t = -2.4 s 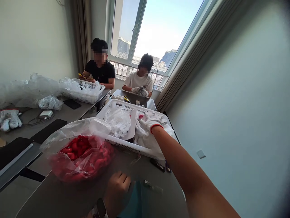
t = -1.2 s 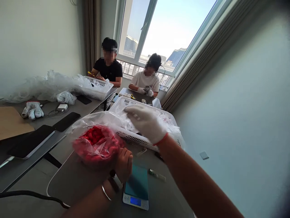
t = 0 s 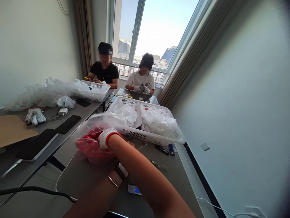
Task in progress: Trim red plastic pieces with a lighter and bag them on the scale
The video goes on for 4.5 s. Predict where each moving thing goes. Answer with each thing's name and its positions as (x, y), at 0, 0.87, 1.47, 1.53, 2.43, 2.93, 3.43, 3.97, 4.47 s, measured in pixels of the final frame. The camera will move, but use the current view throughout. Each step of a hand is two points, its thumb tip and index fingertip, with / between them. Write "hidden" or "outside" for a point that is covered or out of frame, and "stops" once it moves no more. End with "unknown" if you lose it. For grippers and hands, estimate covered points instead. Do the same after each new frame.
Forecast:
small red plastic piece: hidden (142, 149) (141, 168) stops
clear lighter: (159, 166) (156, 164) (153, 163) (153, 163) (151, 162) (155, 155) (160, 160) stops

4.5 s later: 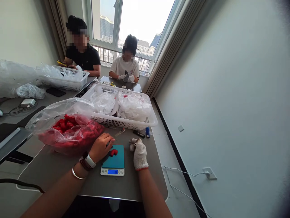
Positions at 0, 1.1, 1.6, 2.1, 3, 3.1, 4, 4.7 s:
small red plastic piece: (113, 153) (117, 144) (119, 145) stops
clear lighter: (135, 145) hidden (129, 148) stops
left hand: (114, 139)/(113, 143) (118, 146)/(119, 144) (121, 149)/(121, 145) stops

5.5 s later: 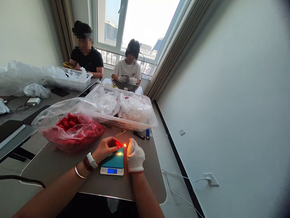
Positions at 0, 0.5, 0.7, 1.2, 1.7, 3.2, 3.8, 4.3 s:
small red plastic piece: (119, 144) (118, 144) (118, 142) (119, 143) (119, 143) (115, 144) (106, 137) (104, 136)
left hand: (121, 147)/(119, 144) (120, 147)/(118, 144) (120, 146)/(118, 143) (119, 143)/(118, 142) (119, 143)/(118, 143) (117, 144)/(117, 145) (102, 134)/(106, 142) (102, 134)/(105, 140)
right hand: (132, 144)/(130, 139) (129, 145)/(129, 140) (127, 146)/(128, 140) (131, 143)/(132, 137) (125, 146)/(123, 144) (119, 147)/(116, 147) (110, 117)/(110, 117) (103, 102)/(106, 101)

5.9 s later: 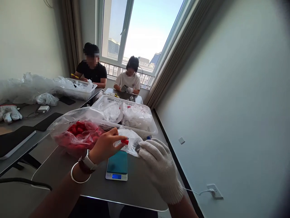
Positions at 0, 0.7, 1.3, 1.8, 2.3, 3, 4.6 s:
small white translucent bag: (130, 141) (134, 171) (130, 166) (126, 159) (135, 154) (156, 95) (138, 119)
left hand: (126, 143)/(128, 139) (122, 139)/(134, 125) unknown
right hand: (146, 156)/(137, 153) (143, 157)/(141, 158) (135, 150)/(136, 139) (132, 147)/(130, 145) (153, 141)/(153, 143) (165, 89)/(165, 90) (136, 114)/(137, 111)

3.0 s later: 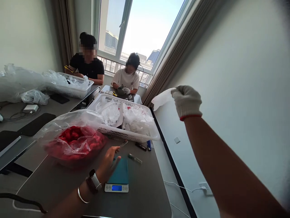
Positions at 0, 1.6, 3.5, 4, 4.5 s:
small white translucent bag: (162, 98) (139, 122) hidden hidden hidden
left hand: (120, 155)/(121, 148) (111, 143)/(114, 148) unknown
right hand: (172, 92)/(172, 93) (137, 116)/(137, 113) (67, 141)/(71, 137) (67, 143)/(72, 134) (111, 162)/(112, 152)

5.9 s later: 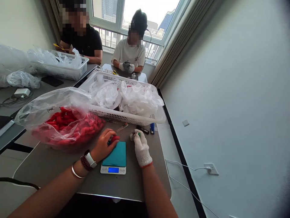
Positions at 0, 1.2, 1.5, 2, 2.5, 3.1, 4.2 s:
small red plastic piece: (115, 139) (115, 137) (115, 138) (116, 138) (120, 139) stops
clear lighter: (135, 135) (135, 138) (135, 139) (134, 140) (132, 141) stops

